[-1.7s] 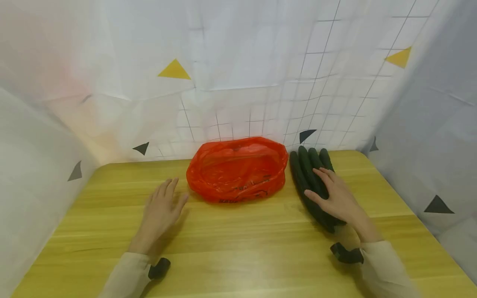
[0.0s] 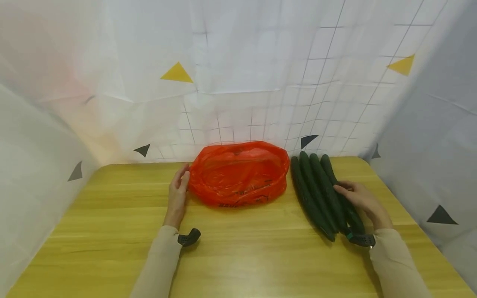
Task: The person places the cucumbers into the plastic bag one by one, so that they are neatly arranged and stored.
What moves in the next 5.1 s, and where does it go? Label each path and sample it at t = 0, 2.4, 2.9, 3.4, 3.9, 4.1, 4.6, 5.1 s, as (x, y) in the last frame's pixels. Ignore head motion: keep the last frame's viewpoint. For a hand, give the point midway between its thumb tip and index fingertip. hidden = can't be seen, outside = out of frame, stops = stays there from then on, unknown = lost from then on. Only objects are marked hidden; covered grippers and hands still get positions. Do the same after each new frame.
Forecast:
dark green cucumber: (340, 195) (343, 163) (336, 156) (321, 145) (313, 142) (308, 140) (298, 138) (285, 139)
right hand: (341, 184) (353, 161) (345, 158) (328, 150) (318, 147) (313, 146) (298, 147) (287, 151)

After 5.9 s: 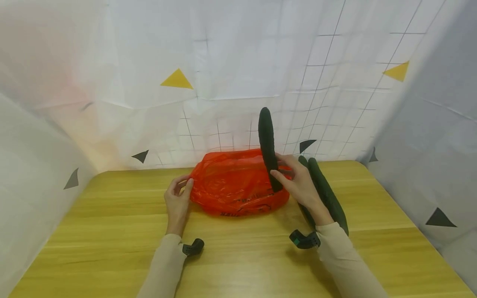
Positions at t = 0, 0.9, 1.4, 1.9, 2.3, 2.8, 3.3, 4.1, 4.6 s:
dark green cucumber: (269, 151) (248, 170) (243, 178) (240, 184) (240, 190) (241, 196) (243, 199) stops
right hand: (277, 164) (262, 177) (259, 183) (258, 187) (256, 191) (255, 197) stops

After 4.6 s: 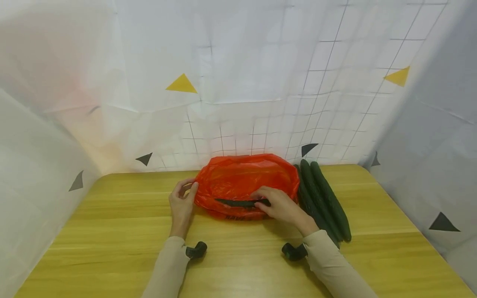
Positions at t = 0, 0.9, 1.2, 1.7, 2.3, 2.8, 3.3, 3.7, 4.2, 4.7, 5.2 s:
right hand: (258, 202) (279, 183) (285, 181) (294, 178) (317, 171) (327, 174) (336, 181) (334, 184) (332, 187) stops

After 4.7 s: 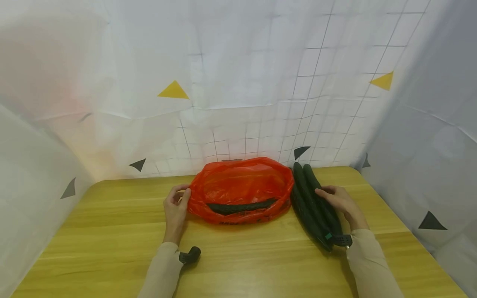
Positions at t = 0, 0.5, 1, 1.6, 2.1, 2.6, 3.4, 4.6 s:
dark green cucumber: (324, 203) (324, 203) (326, 201) (327, 194) (328, 189) (329, 181) (329, 165) (318, 155)
right hand: (324, 189) (324, 189) (327, 186) (330, 179) (332, 174) (334, 168) (338, 158) (325, 156)

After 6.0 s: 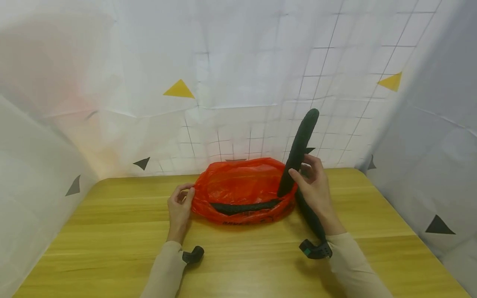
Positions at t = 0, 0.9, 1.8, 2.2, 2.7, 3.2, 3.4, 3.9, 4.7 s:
dark green cucumber: (297, 154) (271, 172) (253, 182) (248, 186) (245, 192) (245, 193) (245, 194) stops
right hand: (300, 163) (277, 177) (265, 186) (262, 189) (258, 193) (256, 193) (255, 194) stops

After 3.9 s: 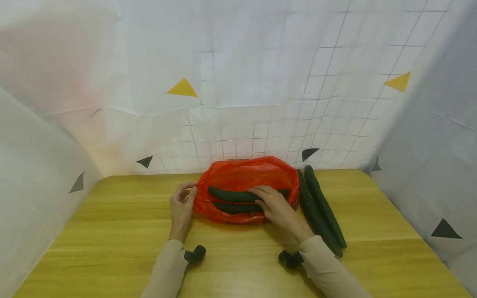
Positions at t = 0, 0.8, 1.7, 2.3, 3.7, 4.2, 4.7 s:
right hand: (256, 195) (256, 196) (259, 196) (259, 197) (274, 184) (292, 176) (306, 172)

